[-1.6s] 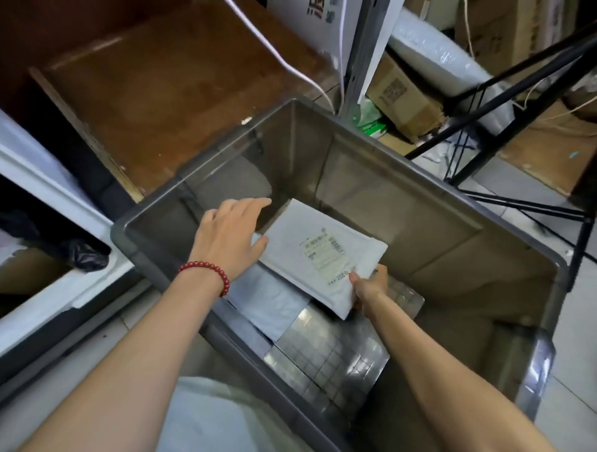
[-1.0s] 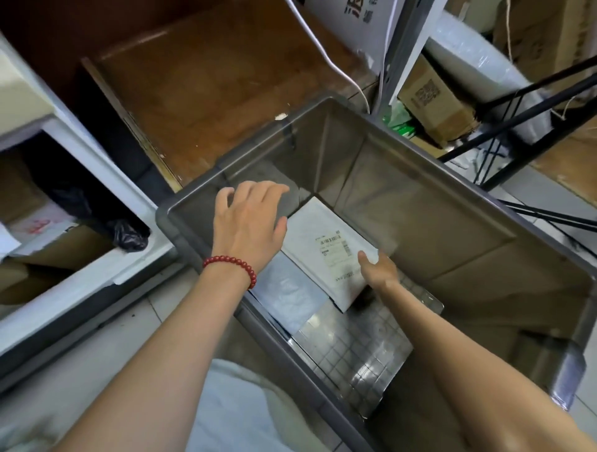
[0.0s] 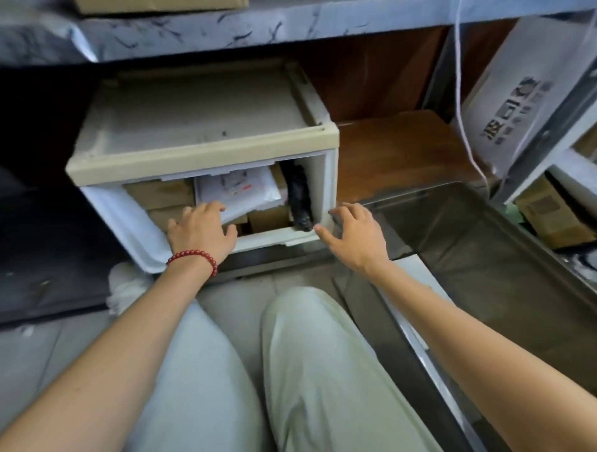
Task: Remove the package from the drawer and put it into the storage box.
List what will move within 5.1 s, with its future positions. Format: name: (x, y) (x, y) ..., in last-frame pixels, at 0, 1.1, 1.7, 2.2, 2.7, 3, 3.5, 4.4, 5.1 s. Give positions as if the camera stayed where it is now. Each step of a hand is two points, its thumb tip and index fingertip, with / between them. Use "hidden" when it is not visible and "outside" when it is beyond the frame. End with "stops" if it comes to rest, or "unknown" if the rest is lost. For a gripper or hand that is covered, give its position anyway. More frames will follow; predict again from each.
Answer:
white bubble mailer with red sticker: (238, 191) (242, 204) (251, 231) (267, 255) (268, 241) (268, 218) (412, 191) (436, 343) (418, 358)
left hand: (231, 223)/(222, 206) (229, 237)/(201, 197) (250, 288)/(231, 237) (239, 253)/(227, 240) (222, 234)/(212, 244) (218, 216)/(213, 222) (367, 173)/(353, 177) (426, 265)/(427, 248) (418, 258)/(412, 247)
right hand: (317, 223)/(331, 209) (263, 212)/(266, 205) (282, 246)/(278, 238) (309, 230)/(305, 221) (301, 248)/(296, 249) (315, 222)/(319, 216) (454, 210)/(459, 205) (469, 362)/(476, 373) (428, 366)/(450, 341)

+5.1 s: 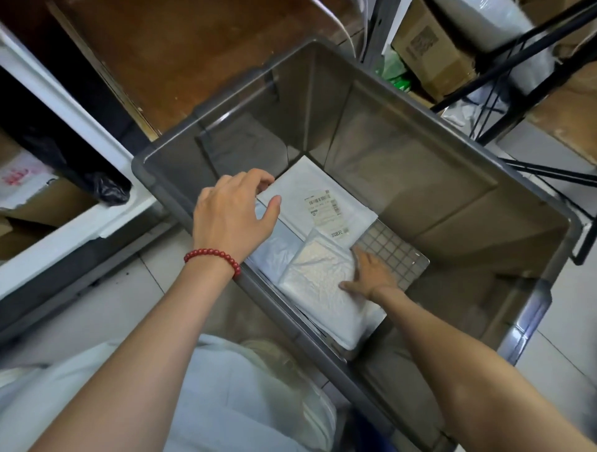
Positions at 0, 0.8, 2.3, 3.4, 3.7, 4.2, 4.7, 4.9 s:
white bubble mailer with red sticker: (326, 287) (353, 320) stops
small cardboard box with white label and red-print tape: (19, 172) (19, 172) outside outside outside outside outside outside
left hand: (277, 194)/(267, 179) (254, 208)/(228, 172) outside outside (6, 372)/outside outside (3, 308)/outside (86, 270)/outside
right hand: (340, 285)/(355, 246) (330, 251)/(350, 213) outside (8, 374)/(50, 262) (31, 355)/(89, 273) (46, 296)/(67, 262) (77, 245)/(68, 206) (112, 218)/(162, 152)

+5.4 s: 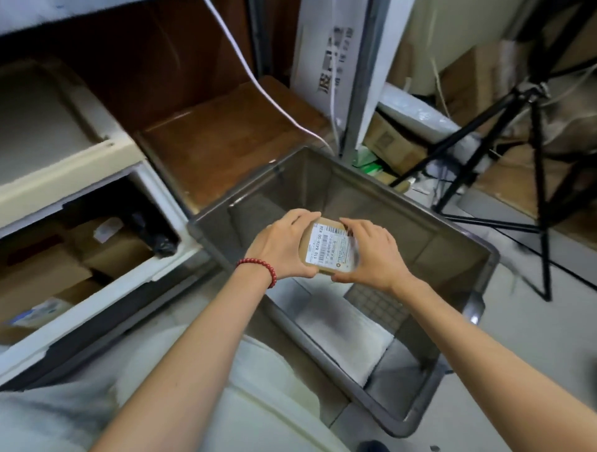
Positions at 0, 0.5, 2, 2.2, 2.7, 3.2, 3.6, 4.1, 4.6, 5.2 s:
small cardboard box with white label and red-print tape: (329, 247) (343, 288) (351, 348) stops
black plastic-wrapped package: (149, 228) (149, 228) (149, 228) (149, 228) (149, 228) (129, 219) (135, 214) (138, 220) (148, 250) (170, 259)
left hand: (319, 269)/(319, 212) (326, 273)/(326, 237) (108, 301)/(86, 277) (81, 318)/(51, 290) (92, 296)/(67, 270) (86, 281)/(62, 261) (81, 288)/(56, 266) (78, 306)/(50, 282) (85, 325)/(39, 288) (135, 328)/(102, 275)
right hand: (328, 278)/(340, 217) (343, 313)/(360, 276) (173, 279)/(186, 235) (129, 289)/(142, 243) (122, 266)/(134, 230) (130, 250)/(135, 223) (138, 242)/(146, 220) (139, 229)/(144, 232) (172, 239)/(171, 245) (199, 252)/(188, 257)

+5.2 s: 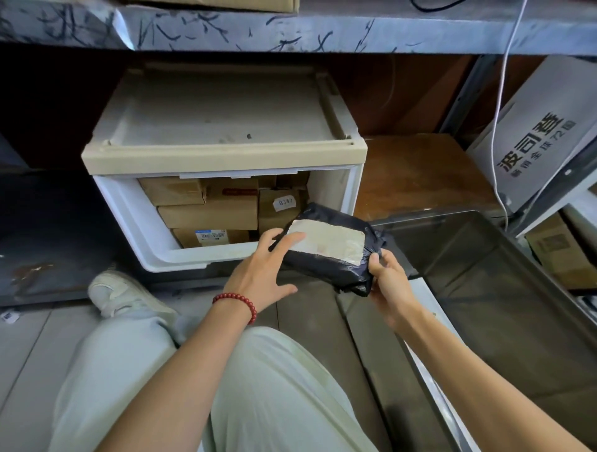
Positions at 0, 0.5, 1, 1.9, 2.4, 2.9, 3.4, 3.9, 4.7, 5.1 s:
black plastic-wrapped package: (331, 248) (328, 260) (314, 242) (419, 264) (477, 330) (474, 396) (460, 405) stops
left hand: (298, 286)/(299, 234) (302, 272)/(300, 237) (301, 229)/(285, 219) (449, 246)/(402, 210) (515, 313)/(491, 271) (510, 375)/(499, 343) (475, 339)/(479, 318) (416, 255)/(408, 227) (227, 244)/(217, 217) (257, 233)/(252, 208)
right hand: (369, 255)/(361, 254) (367, 249)/(365, 257) (355, 230)/(341, 241) (453, 257)/(477, 251) (521, 320)/(551, 331) (516, 376)/(574, 416) (521, 372)/(550, 380) (456, 272)/(472, 259) (288, 237)/(301, 215) (283, 228)/(298, 202)

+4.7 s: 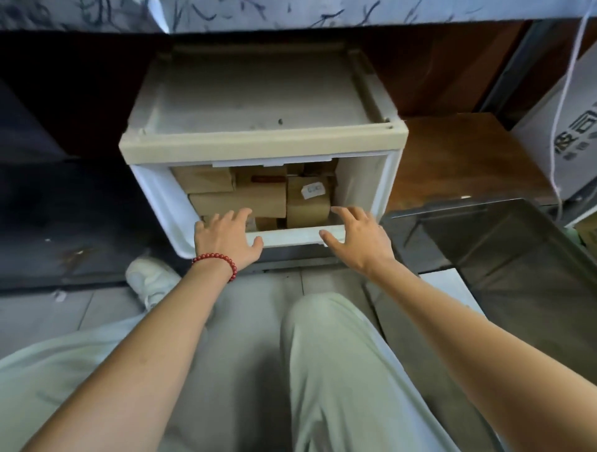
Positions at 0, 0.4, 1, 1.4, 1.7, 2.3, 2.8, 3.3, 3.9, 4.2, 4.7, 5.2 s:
cardboard box with 0342 sticker: (309, 200) (309, 200) (312, 197) (317, 191) (318, 191) (321, 227) (340, 239) (329, 242) (328, 228) (343, 220) (531, 223) (565, 309)
left hand: (260, 233)/(249, 206) (288, 221)/(282, 195) (303, 209)/(301, 170) (314, 203)/(303, 174) (311, 214)/(305, 167) (307, 255)/(297, 194) (321, 242)/(294, 206) (287, 217)/(281, 229) (296, 225)/(277, 210) (304, 211)/(291, 193) (468, 204)/(440, 182) (521, 288)/(507, 255)
right hand: (323, 227)/(335, 204) (314, 217)/(330, 189) (321, 213)/(332, 194) (327, 204)/(339, 190) (326, 213)/(341, 193) (345, 262)/(372, 222) (355, 266)/(388, 234) (351, 259)/(381, 228) (358, 246)/(372, 217) (391, 204)/(373, 212) (550, 234)/(512, 238) (569, 319)/(584, 331)

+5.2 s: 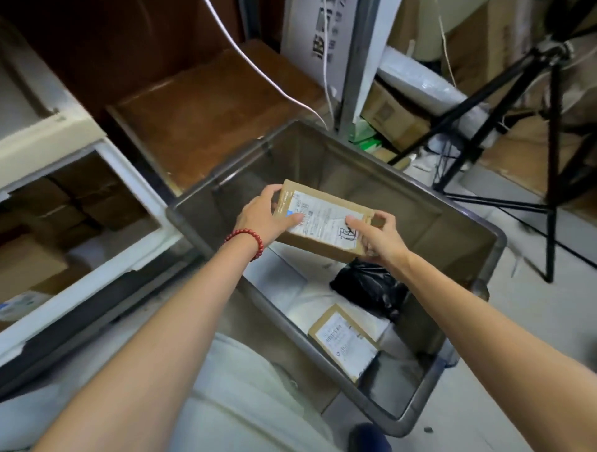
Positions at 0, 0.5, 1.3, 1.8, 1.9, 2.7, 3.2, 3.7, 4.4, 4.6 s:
cardboard box with 0342 sticker: (323, 222) (341, 261) (360, 301) (355, 300) (357, 302) (341, 332) hidden hidden hidden hidden
long cardboard box with red stripe: (23, 266) (23, 266) (23, 266) (23, 266) (23, 266) (23, 266) (23, 266) (23, 266) (28, 271) (40, 275)
left hand: (302, 214)/(285, 187) (322, 258)/(310, 233) (337, 283)/(336, 262) (327, 285)/(326, 260) (321, 275)/(315, 249) (129, 244)/(103, 225) outside outside outside (11, 325)/outside
right hand: (347, 218)/(367, 216) (361, 253)/(371, 264) (351, 282)/(355, 272) (348, 282)/(354, 277) (347, 283)/(353, 273) (184, 222)/(199, 193) (57, 276)/(73, 240) (4, 279)/(37, 233) (30, 268)/(57, 244) (54, 267)/(73, 245)

